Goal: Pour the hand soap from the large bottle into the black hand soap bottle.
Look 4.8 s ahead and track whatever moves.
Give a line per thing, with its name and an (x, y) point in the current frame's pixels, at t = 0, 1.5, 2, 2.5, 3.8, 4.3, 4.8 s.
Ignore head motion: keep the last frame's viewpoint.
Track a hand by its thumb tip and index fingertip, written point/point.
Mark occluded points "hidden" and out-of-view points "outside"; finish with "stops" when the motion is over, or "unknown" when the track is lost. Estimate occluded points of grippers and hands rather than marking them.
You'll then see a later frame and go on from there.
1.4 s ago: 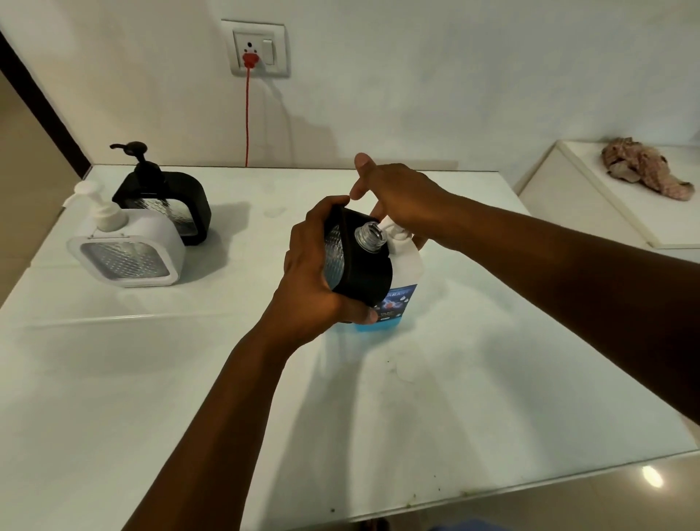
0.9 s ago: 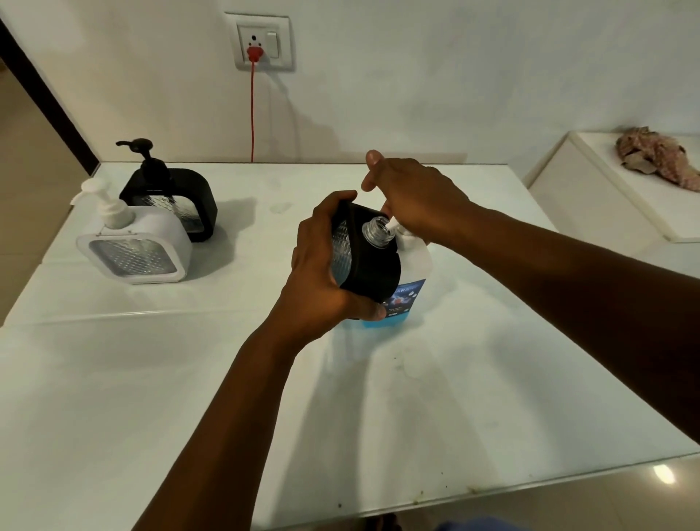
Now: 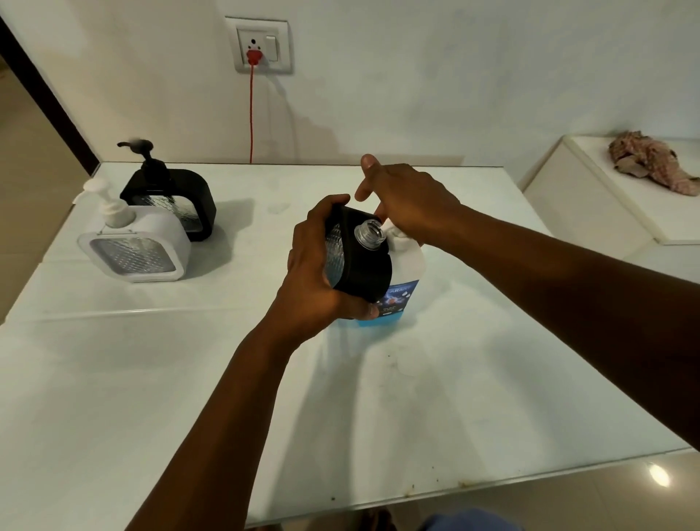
black square soap bottle: (357, 254) (356, 254) (357, 254) (356, 256) (329, 260) (314, 253) (323, 255)
left hand: (380, 313)/(351, 202) (376, 314)/(349, 204) (377, 313)/(350, 204) (372, 315)/(350, 206) (349, 310)/(329, 201) (328, 317)/(318, 229) (327, 321)/(330, 229)
right hand: (369, 149)/(357, 195) (362, 153)/(360, 192) (369, 155)/(366, 187) (371, 162)/(364, 195) (383, 146)/(363, 195) (392, 177)/(393, 191) (388, 175)/(375, 205)

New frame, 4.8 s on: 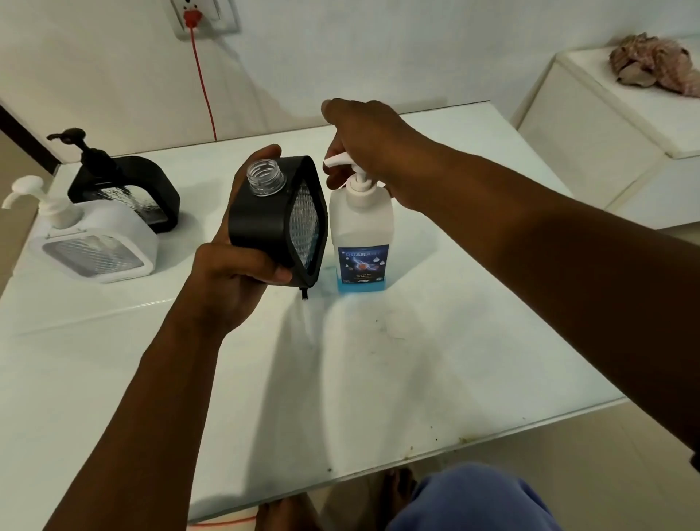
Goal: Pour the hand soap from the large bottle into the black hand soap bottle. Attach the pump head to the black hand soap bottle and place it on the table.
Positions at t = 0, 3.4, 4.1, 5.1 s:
black square soap bottle: (279, 222) hidden (212, 230) (219, 229)
black pump head: (304, 293) hidden (147, 156) (152, 153)
large pump bottle of blue soap: (361, 235) (291, 217) stops

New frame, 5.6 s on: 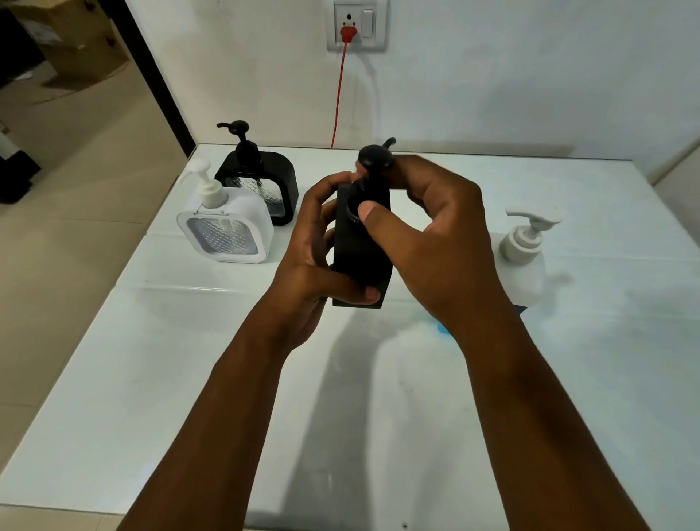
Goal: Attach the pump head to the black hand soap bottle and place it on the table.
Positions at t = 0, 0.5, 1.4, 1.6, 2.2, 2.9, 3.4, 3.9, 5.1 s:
black square soap bottle: (361, 249) (360, 251) (356, 250) (352, 252) (360, 253) (334, 241) (408, 98) (609, 84) (592, 220)
black pump head: (372, 183) (373, 184) (370, 180) (364, 182) (379, 183) (349, 173) outside outside (623, 173)
left hand: (366, 296)/(355, 185) (373, 296)/(357, 187) (359, 296)/(357, 182) (358, 302)/(360, 190) (370, 294)/(355, 185) (298, 273)/(328, 245) (392, 338)/(390, 252) (424, 366)/(389, 271) (415, 365)/(391, 273)
right hand: (366, 198)/(368, 161) (355, 196)/(378, 174) (358, 206)/(373, 174) (361, 205)/(366, 170) (352, 197)/(382, 176) (300, 271)/(341, 177) (352, 107)/(455, 5) (568, 69)/(650, 15) (595, 155)/outside

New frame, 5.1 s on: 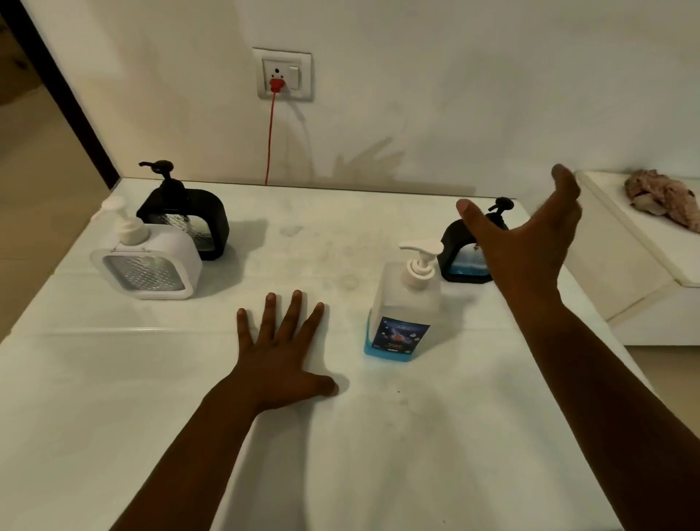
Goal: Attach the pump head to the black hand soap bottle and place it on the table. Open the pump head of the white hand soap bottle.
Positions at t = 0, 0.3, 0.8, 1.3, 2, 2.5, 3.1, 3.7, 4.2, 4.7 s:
white square soap bottle: (147, 264) (147, 264) (147, 264) (147, 264) (193, 258) (236, 315) (292, 294) (287, 291) (291, 302) (287, 306)
white pump head: (125, 221) (125, 221) (125, 221) (125, 221) (166, 217) (205, 275) (289, 253) (282, 242) (292, 246) (282, 247)
left hand: (341, 388)/(319, 301) (338, 384)/(318, 299) (248, 319)/(251, 301) (190, 257)/(88, 203) (204, 253)/(162, 222) (248, 286)/(188, 283) (284, 336)/(288, 260) (314, 342)/(273, 254) (318, 348)/(279, 256) (316, 354)/(279, 256)
right hand: (467, 199)/(555, 168) (349, 114)/(443, 51) (247, 316)/(265, 291) (243, 356)/(263, 315) (241, 356)/(262, 314) (289, 298)/(289, 276) (263, 321)/(318, 252) (244, 315)/(292, 240) (262, 257)/(297, 233) (263, 259)/(285, 235)

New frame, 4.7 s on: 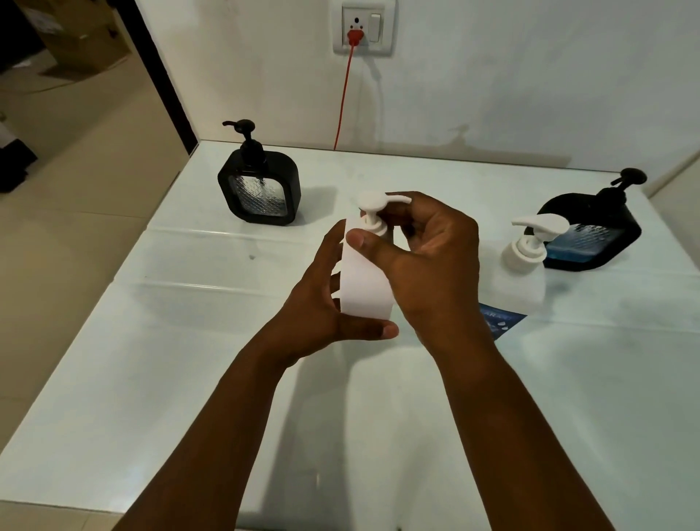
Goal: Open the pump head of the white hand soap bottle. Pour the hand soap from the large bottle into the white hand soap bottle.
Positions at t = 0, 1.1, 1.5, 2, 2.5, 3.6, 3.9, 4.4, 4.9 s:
white square soap bottle: (364, 279) (359, 261) (359, 261) (360, 262) (359, 265) (321, 229) (309, 216) (397, 246) (450, 270)
white pump head: (373, 216) (371, 208) (374, 207) (374, 203) (462, 87) (359, 292) (398, 371) stops
left hand: (394, 332)/(357, 226) (397, 304)/(352, 219) (397, 304)/(349, 224) (391, 298)/(347, 217) (380, 317)/(341, 226) (349, 262)/(299, 182) (340, 247)/(284, 166) (420, 310)/(382, 188) (470, 335)/(435, 209)
right hand: (350, 227)/(373, 202) (331, 226)/(385, 179) (334, 224)/(395, 162) (337, 214)/(387, 160) (420, 98)/(518, 42) (331, 304)/(363, 266) (359, 276)/(373, 226) (572, 99)/(552, 97) (510, 178)/(486, 200)

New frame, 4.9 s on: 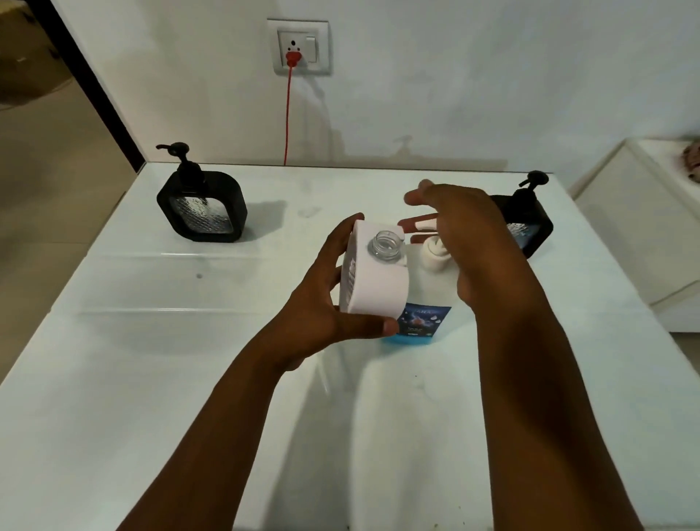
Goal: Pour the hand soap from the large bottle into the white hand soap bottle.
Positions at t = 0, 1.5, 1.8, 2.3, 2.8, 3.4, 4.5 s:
white square soap bottle: (375, 274) (388, 267) (387, 266) (389, 266) (390, 265) (384, 269) (381, 266)
left hand: (398, 332)/(362, 218) (425, 323)/(379, 215) (423, 326)/(374, 210) (424, 328)/(378, 210) (424, 328)/(375, 207) (427, 327)/(376, 211) (416, 325)/(372, 211)
right hand: (420, 186)/(407, 207) (426, 187)/(406, 195) (432, 182)/(405, 189) (434, 180)/(406, 194) (427, 180)/(404, 197) (426, 192)/(409, 199) (419, 186)/(406, 196)

